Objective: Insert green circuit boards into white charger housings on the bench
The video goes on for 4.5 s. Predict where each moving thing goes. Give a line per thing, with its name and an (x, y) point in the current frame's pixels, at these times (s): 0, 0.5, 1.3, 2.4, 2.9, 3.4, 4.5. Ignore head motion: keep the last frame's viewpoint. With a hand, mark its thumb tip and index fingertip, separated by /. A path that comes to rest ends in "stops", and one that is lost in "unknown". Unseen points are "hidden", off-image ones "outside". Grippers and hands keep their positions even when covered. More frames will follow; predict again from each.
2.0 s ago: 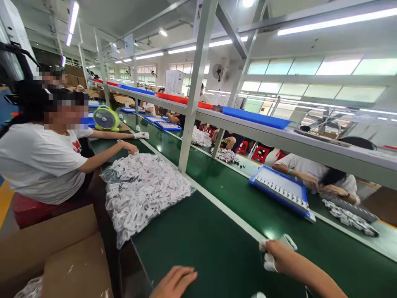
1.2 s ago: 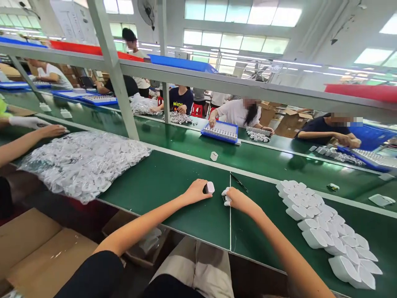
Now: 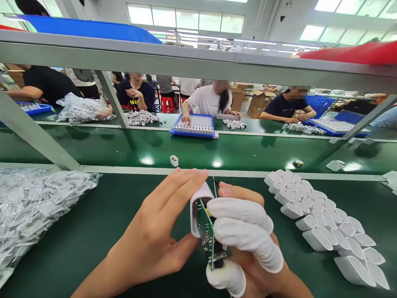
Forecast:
white charger housing: (200, 210) (190, 206) (220, 184) (209, 180) (213, 180) (204, 176) (179, 156)
green circuit board: (208, 234) (203, 229) (213, 192) hidden hidden (197, 175) hidden
left hand: (195, 216)/(210, 179) (191, 216)/(208, 177) (205, 195)/(209, 169) (194, 182)/(205, 166) (198, 185)/(206, 171) (200, 186)/(196, 171) (177, 143)/(181, 145)
right hand: (212, 272)/(208, 229) (208, 264)/(203, 230) (208, 198)/(204, 171) (199, 177)/(202, 185) (201, 184)/(204, 191) (209, 171)/(202, 181) (276, 152)/(260, 151)

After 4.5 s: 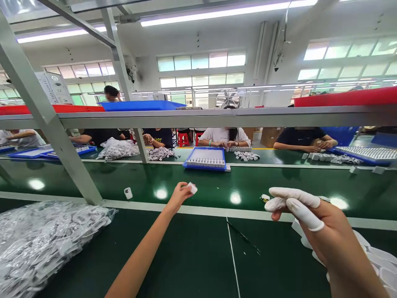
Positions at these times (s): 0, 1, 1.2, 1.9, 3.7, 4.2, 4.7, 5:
white charger housing: (192, 189) (175, 187) (188, 191) (112, 201) stops
green circuit board: hidden (299, 200) (299, 200) (299, 200) (299, 200) (256, 197) (248, 241) (239, 291)
green circuit board: (265, 198) (265, 198) (265, 198) (265, 198) (189, 266) (193, 271) stops
left hand: (189, 178)/(192, 180) (172, 184)/(178, 182) (193, 190)/(190, 185) (188, 224)/(189, 212) unknown
right hand: (285, 195)/(270, 192) (265, 210)/(251, 203) (289, 213)/(273, 206) outside (201, 262)/(207, 259) (250, 190)/(254, 187) unknown

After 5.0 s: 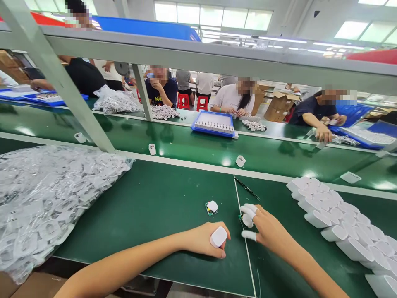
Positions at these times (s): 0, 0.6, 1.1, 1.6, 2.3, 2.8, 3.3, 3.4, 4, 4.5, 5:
white charger housing: (218, 237) (221, 233) (219, 231) (225, 194) (243, 193) (253, 193) (241, 189) (240, 188) (245, 180) (235, 186) (239, 189)
green circuit board: (244, 219) (253, 222) (249, 223) (259, 193) hidden hidden (242, 206) (242, 202) (254, 180) (247, 184) (252, 188)
left hand: (224, 261)/(227, 241) (227, 264)/(225, 234) (225, 248)/(222, 231) (230, 213)/(234, 186) (233, 200)/(253, 165) (247, 202)/(271, 170) (235, 198)/(256, 166) (233, 196)/(256, 164) (240, 183)/(253, 161) (238, 186)/(235, 165) (236, 188)/(239, 169)
right hand: (247, 227)/(241, 219) (250, 225)/(243, 216) (246, 229)/(243, 216) (262, 189)/(249, 182) unknown

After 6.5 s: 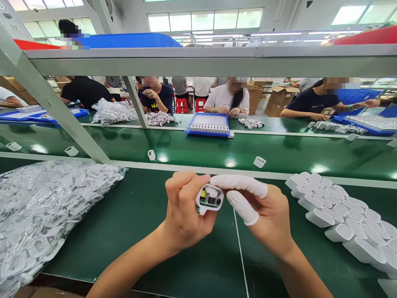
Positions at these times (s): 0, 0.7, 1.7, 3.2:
white charger housing: (210, 198) (208, 198) (209, 204) (200, 215)
green circuit board: (210, 198) (214, 199) (216, 206) (202, 218)
left hand: (210, 189)/(210, 174) (204, 199)/(216, 190) (207, 205)/(214, 197) (205, 210)/(192, 191)
right hand: (223, 194)/(215, 184) (221, 198)/(210, 200) (221, 202)/(215, 200) (213, 233)/(204, 251)

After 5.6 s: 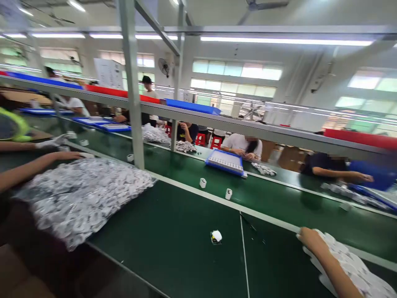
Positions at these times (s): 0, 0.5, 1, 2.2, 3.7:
green circuit board: (216, 238) (216, 238) (216, 238) (218, 240) (257, 208)
white charger housing: hidden hidden (219, 222) (201, 206) (238, 205)

